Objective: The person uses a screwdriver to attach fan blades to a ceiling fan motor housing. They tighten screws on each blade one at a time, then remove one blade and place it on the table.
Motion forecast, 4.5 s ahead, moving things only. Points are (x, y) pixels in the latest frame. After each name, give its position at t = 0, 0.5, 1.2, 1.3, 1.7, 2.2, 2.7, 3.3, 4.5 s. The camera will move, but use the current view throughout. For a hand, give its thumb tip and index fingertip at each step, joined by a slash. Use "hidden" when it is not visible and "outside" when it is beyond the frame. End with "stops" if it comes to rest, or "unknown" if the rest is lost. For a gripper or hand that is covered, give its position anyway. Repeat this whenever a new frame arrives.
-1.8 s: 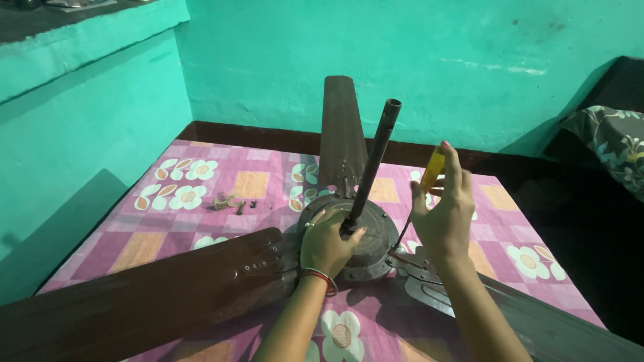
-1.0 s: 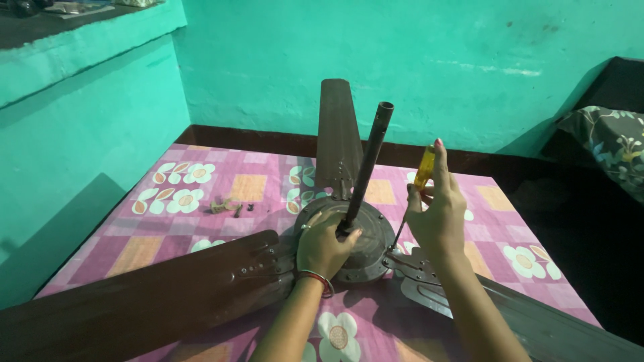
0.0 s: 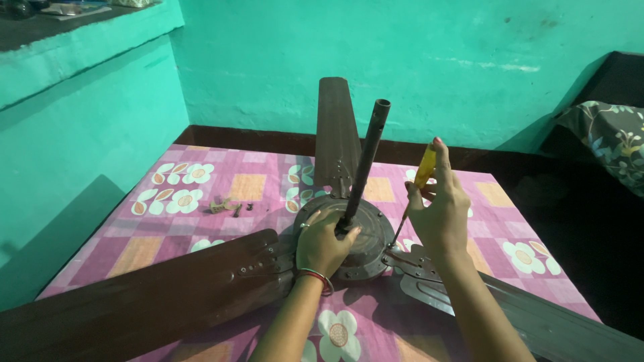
right hand: (409, 185)/(439, 138) (409, 183)/(441, 139) (411, 186)/(441, 142) (410, 184)/(442, 139) (415, 184)/(448, 140) stops

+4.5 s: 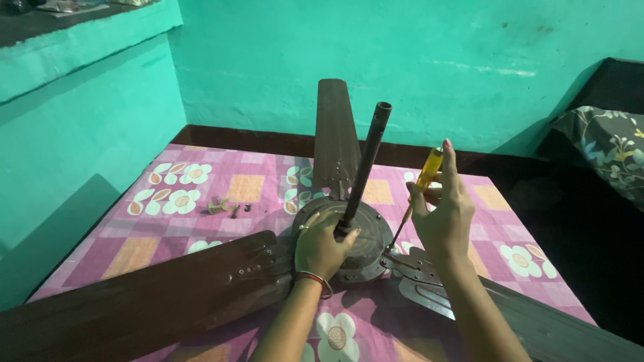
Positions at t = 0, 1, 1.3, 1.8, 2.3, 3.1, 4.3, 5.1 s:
yellow-handled screwdriver: (424, 184) (459, 249) (460, 245) (462, 244) (437, 213) (411, 207) (421, 196) (424, 195)
left hand: (355, 229)/(345, 221) (357, 231)/(343, 225) (357, 231)/(343, 226) (433, 256)/(421, 220) (460, 215)/(460, 179) (420, 209)/(427, 160) (427, 200)/(437, 151) (433, 200)/(441, 153)
right hand: (413, 187)/(450, 142) (467, 240)/(528, 237) (468, 238)/(488, 234) (466, 243)/(488, 230) (417, 254)/(440, 222) (395, 253)/(394, 247) stops

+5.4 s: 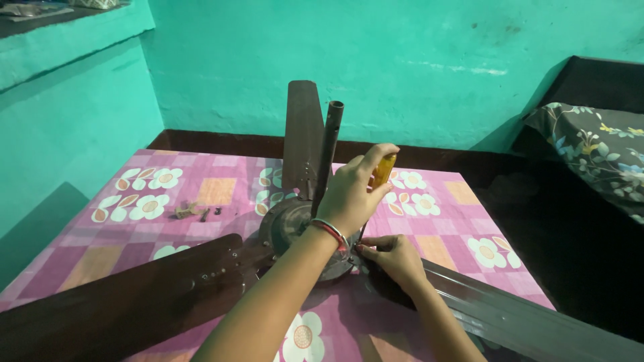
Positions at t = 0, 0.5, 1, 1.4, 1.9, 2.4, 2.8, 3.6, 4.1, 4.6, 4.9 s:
left hand: (393, 184)/(395, 147) (394, 181)/(404, 141) (394, 179)/(403, 142) (395, 178)/(404, 147) (397, 177)/(405, 144) (394, 173)/(401, 141) (390, 173)/(397, 137) (386, 173)/(390, 139) (390, 174)/(390, 140) (395, 175)/(395, 141) (386, 176)/(393, 139)
right hand: (363, 249)/(363, 242) (363, 248)/(363, 242) (363, 249)/(362, 241) (362, 249)/(362, 243) (363, 249)/(362, 243) (365, 271)/(372, 237) (368, 277)/(375, 245) stops

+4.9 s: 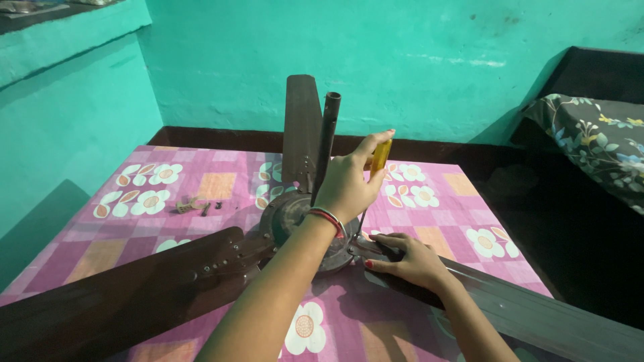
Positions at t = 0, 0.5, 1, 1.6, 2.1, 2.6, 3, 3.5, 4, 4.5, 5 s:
left hand: (386, 168)/(392, 131) (399, 170)/(400, 136) (397, 172)/(406, 134) (395, 167)/(398, 133) (396, 168)/(397, 133) (389, 173)/(394, 130) (390, 171)/(396, 129) (393, 170)/(396, 135) (392, 167)/(395, 133) (394, 174)/(398, 135) (386, 172)/(393, 132)

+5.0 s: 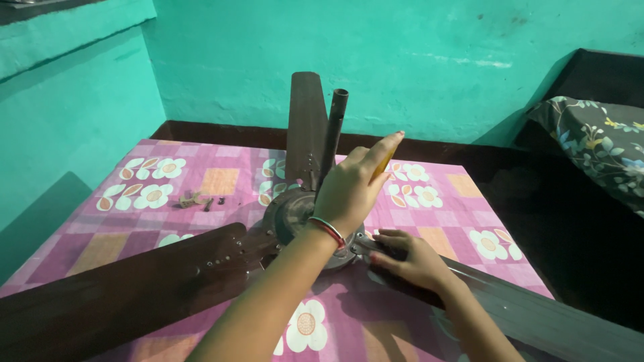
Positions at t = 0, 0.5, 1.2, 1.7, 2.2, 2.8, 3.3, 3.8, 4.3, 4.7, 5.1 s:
yellow-handled screwdriver: (377, 175) (353, 183) (350, 195) (293, 165) (184, 176) (168, 226) (173, 225) (196, 159) (291, 159) (342, 174) (349, 176)
small dark blade screw: hidden hidden hidden (315, 195) (211, 193) (217, 197) (226, 198) (216, 199) stops
left hand: (391, 172)/(399, 132) (368, 180)/(365, 132) (358, 194)/(363, 154) (308, 161)/(316, 116) (173, 188)/(182, 170) (174, 226)/(165, 227) (176, 224)/(169, 225) (202, 166)/(201, 131) (309, 153)/(296, 108) (358, 174)/(350, 135) (365, 176)/(358, 137)
right hand: (375, 258)/(378, 238) (377, 230)/(377, 225) (367, 231)/(369, 230) (320, 205)/(316, 192) (217, 199)/(212, 192) (223, 199)/(218, 197) (235, 197)/(235, 199) (235, 204)/(227, 197) (349, 236)/(344, 218) (359, 260)/(360, 228) (357, 257)/(360, 229)

